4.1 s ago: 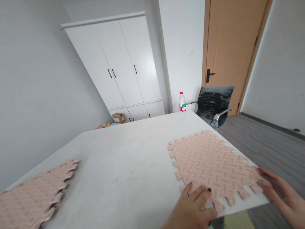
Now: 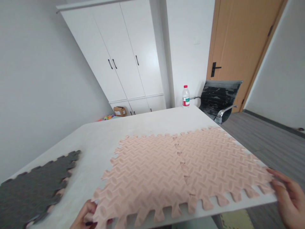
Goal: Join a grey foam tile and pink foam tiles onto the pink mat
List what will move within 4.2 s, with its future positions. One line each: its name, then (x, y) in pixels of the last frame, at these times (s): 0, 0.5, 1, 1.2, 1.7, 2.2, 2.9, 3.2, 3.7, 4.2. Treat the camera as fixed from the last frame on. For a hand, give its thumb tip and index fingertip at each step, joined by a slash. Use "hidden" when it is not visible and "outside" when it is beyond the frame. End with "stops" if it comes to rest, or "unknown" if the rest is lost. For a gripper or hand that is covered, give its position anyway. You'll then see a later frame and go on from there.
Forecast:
right hand: (274, 182)/(270, 174) (275, 183)/(272, 174) (275, 183)/(272, 174) (274, 183)/(271, 174) (277, 182)/(273, 175) (186, 149)/(181, 138) (175, 150)/(171, 141) (173, 147)/(171, 138) (173, 148)/(171, 138) (173, 151)/(171, 138)

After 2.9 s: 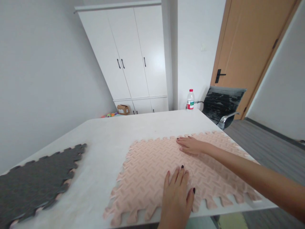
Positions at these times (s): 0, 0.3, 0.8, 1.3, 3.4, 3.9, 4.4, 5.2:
grey foam tile: (39, 179) (39, 179) (39, 179) (39, 179) hidden hidden (167, 106) (193, 123)

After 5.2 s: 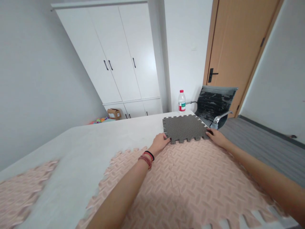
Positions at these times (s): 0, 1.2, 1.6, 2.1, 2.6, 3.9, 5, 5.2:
pink foam tile: (19, 194) (19, 194) (19, 194) (19, 194) (19, 194) (19, 194) (61, 140) (135, 132)
left hand: (170, 137)/(168, 138) (176, 143)/(178, 137) (182, 145)/(180, 140) (181, 143)/(180, 140) (182, 142)/(181, 137) (129, 145)/(130, 141) (9, 177)/(7, 183) (88, 161)/(83, 159)
right hand: (206, 132)/(206, 129) (202, 133)/(204, 129) (202, 134)/(203, 131) (210, 134)/(205, 129) (197, 135)/(204, 129) (197, 136)/(206, 129) (198, 135)/(205, 129) (186, 131)/(187, 130)

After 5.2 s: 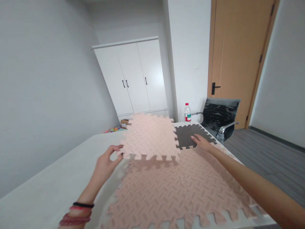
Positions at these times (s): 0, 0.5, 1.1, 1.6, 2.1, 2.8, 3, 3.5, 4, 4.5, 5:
pink foam tile: (150, 137) (161, 141) (154, 141) (154, 141) (154, 140) (154, 138) stops
left hand: (123, 153)/(120, 152) (138, 155)/(136, 153) (137, 153)/(135, 152) (138, 154)/(136, 153) (140, 154)/(138, 152) (153, 151)/(148, 149) (157, 152)/(149, 148) (154, 143)/(150, 141) (172, 136)/(171, 134) stops
right hand: (191, 138)/(192, 137) (184, 145)/(185, 142) (174, 148)/(174, 147) (175, 146)/(175, 147) (171, 147)/(169, 143) (157, 150)/(168, 144) (157, 151)/(168, 143) (202, 137)/(203, 134) stops

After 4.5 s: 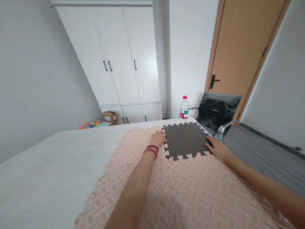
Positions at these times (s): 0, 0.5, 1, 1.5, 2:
left hand: (166, 139)/(164, 135) (167, 142)/(165, 135) (159, 161)/(161, 152) (126, 177)/(117, 175) (132, 181)/(128, 175)

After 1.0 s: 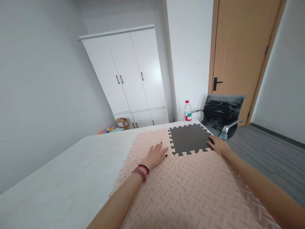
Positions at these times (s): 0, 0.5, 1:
left hand: (166, 155)/(168, 148) (141, 166)/(135, 166) (146, 169)/(142, 166)

